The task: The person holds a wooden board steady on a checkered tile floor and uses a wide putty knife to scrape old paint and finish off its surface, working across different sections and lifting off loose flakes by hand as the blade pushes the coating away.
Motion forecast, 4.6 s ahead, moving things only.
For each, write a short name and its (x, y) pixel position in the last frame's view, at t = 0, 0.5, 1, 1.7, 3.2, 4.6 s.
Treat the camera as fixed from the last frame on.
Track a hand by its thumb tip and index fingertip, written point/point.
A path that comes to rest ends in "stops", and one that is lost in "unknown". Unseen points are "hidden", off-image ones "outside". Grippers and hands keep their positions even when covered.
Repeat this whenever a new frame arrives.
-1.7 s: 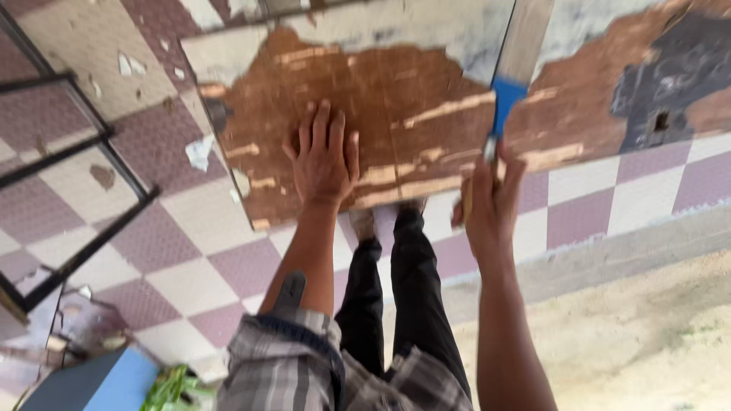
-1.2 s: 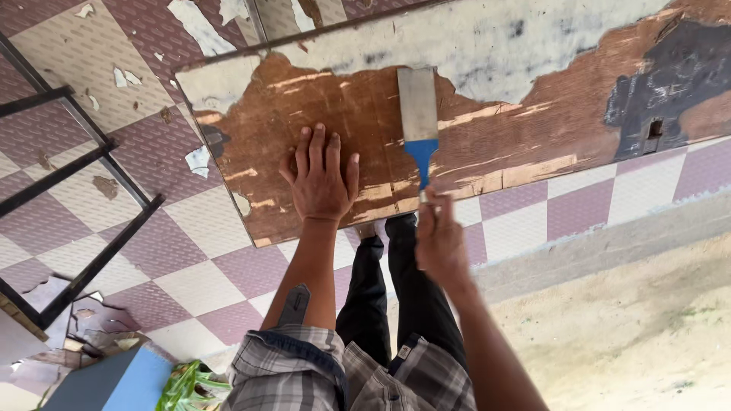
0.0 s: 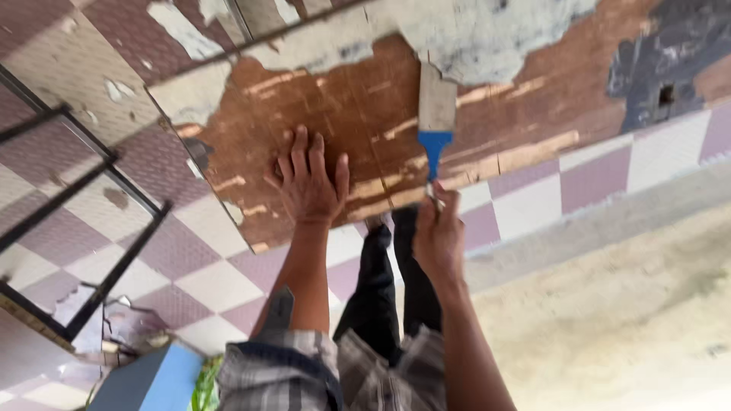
wide putty knife with blue neck: (435, 136) (521, 61) (454, 171) (439, 129) (444, 152) (430, 133)
left hand: (341, 154)/(317, 135) (333, 147)/(311, 129) (333, 151)/(310, 134) (336, 154)/(309, 132) (331, 154)/(302, 134) (337, 158)/(309, 138)
right hand: (429, 202)/(433, 192) (514, 155)/(507, 135) (451, 232)/(451, 219) (417, 183)/(426, 171) (418, 210)/(420, 203) (435, 202)/(437, 200)

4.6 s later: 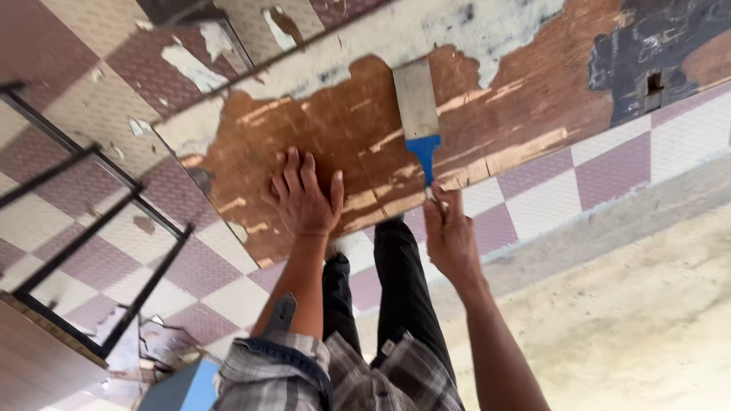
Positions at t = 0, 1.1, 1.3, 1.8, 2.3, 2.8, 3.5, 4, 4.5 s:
wide putty knife with blue neck: (423, 142) (423, 155) (422, 145) (420, 104) (421, 157) (386, 119) (330, 120) (418, 116) (608, 4)
left hand: (335, 173)/(307, 157) (344, 169)/(318, 153) (348, 171)/(322, 154) (355, 167)/(324, 149) (348, 160)/(323, 144) (349, 159)/(324, 142) (345, 158)/(329, 150) (339, 157)/(317, 140) (349, 158)/(325, 142)
right hand: (432, 208)/(435, 205) (443, 223)/(446, 193) (444, 196)/(446, 186) (447, 150)/(437, 139) (451, 202)/(438, 184) (431, 150)/(407, 145) (367, 157)/(365, 140) (442, 174)/(443, 148) (597, 66)/(619, 50)

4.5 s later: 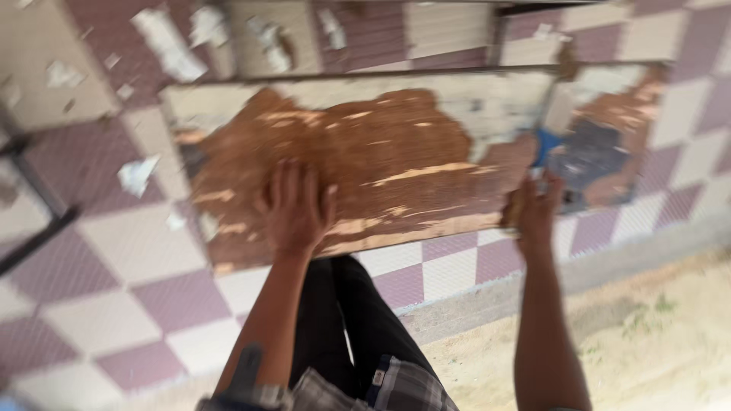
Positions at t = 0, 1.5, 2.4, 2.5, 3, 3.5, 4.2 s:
wide putty knife with blue neck: (547, 139) (305, 168) (316, 191) (306, 179) (301, 171) (360, 233) (300, 255)
left hand: (333, 189)/(312, 168) (313, 194)/(277, 160) (280, 207)/(243, 167) (283, 210)/(250, 172) (264, 217)/(240, 185) (217, 256)/(237, 240) (234, 245)/(227, 228)
right hand: (535, 177)/(547, 171) (343, 222)/(333, 194) (336, 235)/(335, 213) (327, 224)/(327, 204) (328, 222)/(326, 199) (397, 271)/(385, 250) (331, 302)/(325, 280)

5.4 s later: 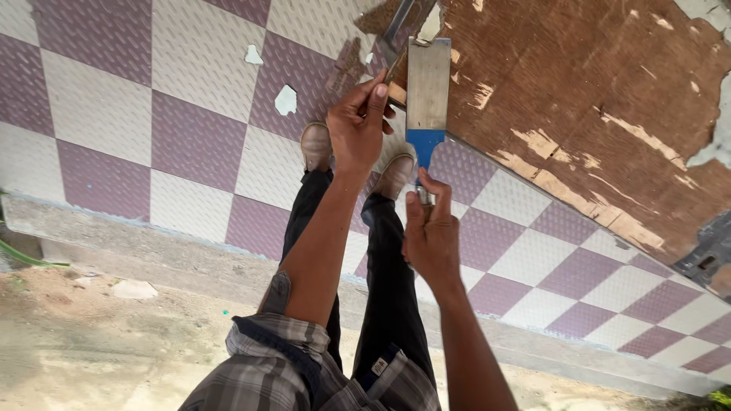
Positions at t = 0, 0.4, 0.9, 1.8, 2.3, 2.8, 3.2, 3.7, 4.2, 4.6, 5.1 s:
wide putty knife with blue neck: (425, 136) (605, 54) (456, 147) (511, 115) (525, 91) (521, 79) (515, 72) (465, 86) (538, 93) (497, 55) (525, 122)
left hand: (384, 89)/(386, 72) (384, 91)/(389, 81) (386, 105)/(389, 97) (371, 108)/(377, 104) (380, 112)/(415, 110) (378, 118)/(411, 125) (375, 118)/(385, 113) (374, 113)/(392, 105) (378, 112)/(413, 114) (359, 74)/(344, 90) outside
right hand: (409, 197)/(419, 177) (522, 133)/(548, 102) (457, 210)/(459, 197) (551, 173)/(542, 150) (571, 136)/(562, 117) (571, 117)/(566, 101) (573, 102)/(567, 95) (487, 131)/(474, 115) (585, 132)/(563, 118) (519, 134)/(513, 93) (495, 193)/(527, 163)

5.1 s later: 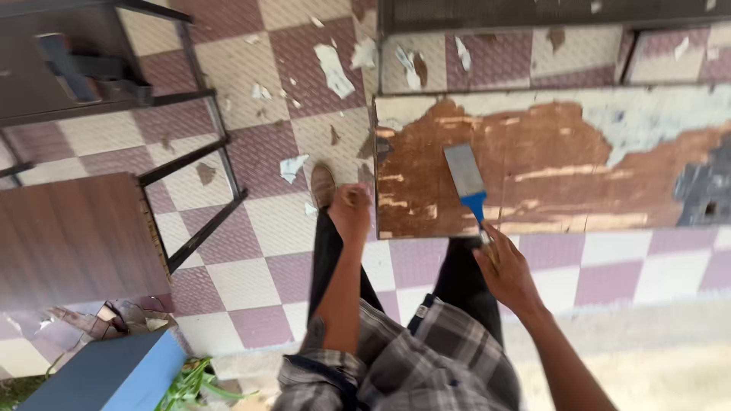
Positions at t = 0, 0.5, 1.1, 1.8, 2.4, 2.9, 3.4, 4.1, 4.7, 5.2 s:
wide putty knife with blue neck: (473, 199) (420, 227) (424, 200) (409, 183) (441, 209) (421, 188) (456, 116) (402, 190) (394, 151) (405, 183)
left hand: (365, 176)/(360, 177) (391, 197)/(381, 189) (374, 158)/(382, 181) (373, 156)/(382, 174) (378, 158)/(386, 176) (376, 164)/(383, 180) (376, 161)/(384, 181) (371, 162)/(392, 172) (373, 160)/(392, 178) (369, 171)/(390, 181)
right hand: (478, 251)/(489, 221) (411, 277)/(425, 252) (422, 244)/(429, 218) (403, 221)/(411, 203) (435, 246)/(442, 230) (417, 220)/(422, 209) (450, 159)/(439, 148) (404, 227)/(403, 217) (390, 188)/(395, 171) (400, 223)/(406, 208)

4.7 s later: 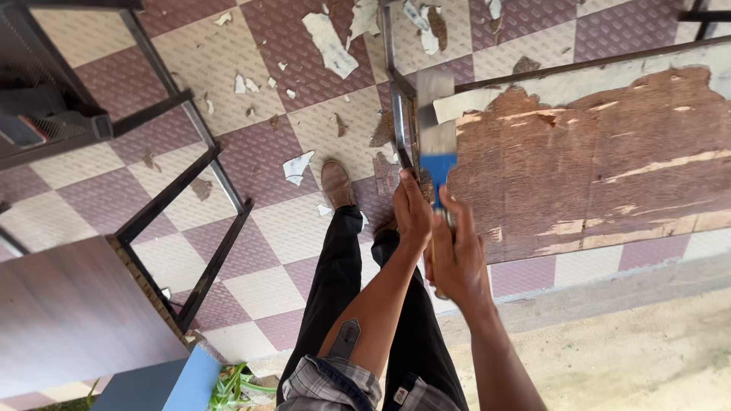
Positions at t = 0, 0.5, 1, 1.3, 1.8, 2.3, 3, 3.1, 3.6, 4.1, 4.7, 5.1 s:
wide putty knife with blue neck: (437, 161) (451, 194) (446, 195) (463, 217) (473, 223) (496, 231) (506, 237) (508, 239) (511, 239) (513, 202) (502, 172) (647, 163)
strip of old white coating: (459, 105) (459, 105) (444, 110) (444, 115) (279, 87) (306, 76) (306, 76) (306, 76) (306, 76) (306, 76) hidden hidden
left hand: (403, 165)/(427, 182) (399, 178)/(425, 184) (425, 107)/(397, 128) (431, 109)/(408, 136) (312, 166)/(300, 162) (453, 96)/(454, 94) (499, 137)/(510, 134) (486, 139)/(497, 140) (343, 84)/(303, 43) (444, 73)/(422, 96) (434, 70)/(411, 103) (439, 72)/(414, 91)
right hand: (439, 212)/(441, 186) (452, 248)/(455, 225) (453, 245)/(455, 222) (473, 268)/(474, 247) (481, 284)/(487, 253) (498, 292)/(508, 261) (513, 298)/(523, 267) (516, 301)/(526, 269) (513, 299)/(520, 269) (503, 249)/(508, 231) (486, 215)/(493, 196) (603, 216)/(607, 197)

